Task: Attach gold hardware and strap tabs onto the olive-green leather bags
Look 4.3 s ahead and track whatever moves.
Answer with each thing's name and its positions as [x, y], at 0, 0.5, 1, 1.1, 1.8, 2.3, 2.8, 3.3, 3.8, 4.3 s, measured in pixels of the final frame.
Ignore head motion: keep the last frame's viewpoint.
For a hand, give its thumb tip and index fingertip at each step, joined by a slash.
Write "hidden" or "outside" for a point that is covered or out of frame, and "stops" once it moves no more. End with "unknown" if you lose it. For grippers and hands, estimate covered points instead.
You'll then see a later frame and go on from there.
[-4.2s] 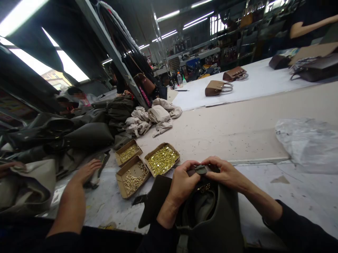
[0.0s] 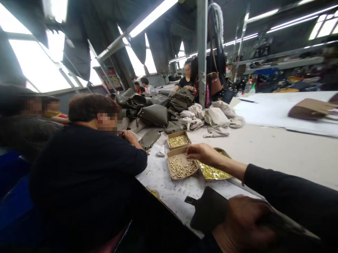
small gold stud: [186, 156] [238, 177] outside outside hidden hidden hidden hidden hidden hidden
right hand: [187, 157]/[188, 158] [321, 192]/[309, 193] outside outside outside outside outside outside outside outside

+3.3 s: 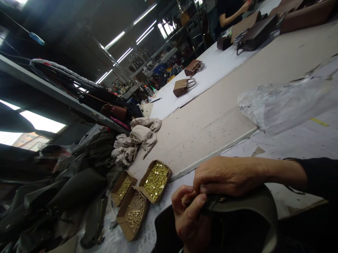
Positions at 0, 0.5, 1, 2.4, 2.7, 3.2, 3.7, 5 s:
olive-green leather bag: [224, 221] [227, 219] [227, 218] [227, 217] [228, 218] [221, 218] [212, 213] [221, 208]
left hand: [206, 206]/[205, 199] [208, 205]/[207, 198] [208, 203]/[207, 196] [206, 201]/[204, 195] [207, 202]/[206, 195] [185, 184]/[183, 177] [179, 172]/[177, 165] [186, 230]/outside
right hand: [204, 194]/[202, 199] [207, 195]/[207, 197] [207, 194]/[209, 198] [206, 193]/[206, 195] [209, 191]/[213, 198] [207, 168]/[217, 174] outside [210, 144]/[209, 142]

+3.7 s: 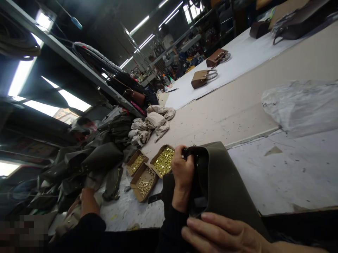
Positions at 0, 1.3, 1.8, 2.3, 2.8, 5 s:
olive-green leather bag: [214, 191] [224, 185] [229, 181] [226, 179] [226, 174] hidden
left hand: [188, 155]/[187, 148] [190, 196]/[185, 214] [230, 160]/[223, 157] [219, 158]/[230, 151] [212, 146]/[217, 147] unknown
right hand: [202, 249]/[185, 241] [223, 131]/[223, 131] [221, 139]/[222, 139] [222, 139]/[224, 138] [218, 139]/[214, 136] [140, 171]/[140, 168]

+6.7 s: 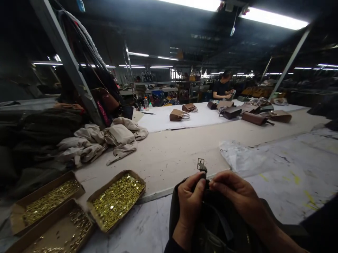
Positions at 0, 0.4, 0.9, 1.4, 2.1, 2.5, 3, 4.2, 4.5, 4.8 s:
olive-green leather bag: [214, 221] [216, 221] [217, 222] [216, 221] [217, 222] [220, 221] [229, 231] [240, 231] [238, 239] [230, 243]
left hand: [203, 180]/[204, 176] [204, 181]/[208, 183] [207, 184]/[211, 186] [208, 184]/[212, 184] [211, 188]/[216, 185] [201, 194]/[208, 185] [184, 180]/[185, 171] [215, 180]/[206, 185] [213, 187]/[202, 194] [194, 200]/[198, 199]
right hand: [213, 185]/[213, 183] [212, 183]/[212, 182] [212, 184]/[212, 183] [213, 184]/[214, 186] [214, 183]/[217, 184] [218, 185]/[217, 187] [212, 204]/[210, 211] [224, 188]/[223, 190] [214, 191]/[215, 194] [211, 193]/[210, 195]

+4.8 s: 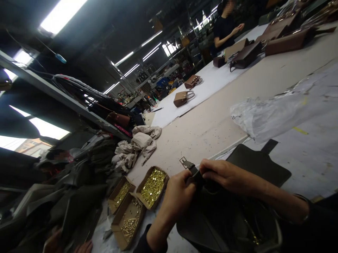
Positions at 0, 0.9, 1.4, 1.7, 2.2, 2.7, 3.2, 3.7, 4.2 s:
olive-green leather bag: [227, 214] [223, 215] [220, 213] [220, 210] [217, 210] [218, 209] [217, 208] [217, 209] [219, 216]
left hand: [193, 184]/[199, 181] [193, 171]/[194, 179] [195, 169]/[194, 177] [197, 169]/[197, 177] [197, 170]/[198, 176] [195, 169]/[196, 177] [195, 170]/[198, 175] [196, 171]/[199, 174] [198, 179]/[201, 174]
right hand: [206, 175]/[205, 177] [202, 178]/[203, 181] [200, 178]/[200, 182] [202, 176]/[200, 180] [201, 177]/[200, 180] [203, 176]/[200, 180] [202, 175]/[202, 180] [202, 173]/[206, 174] [204, 174]/[202, 173]

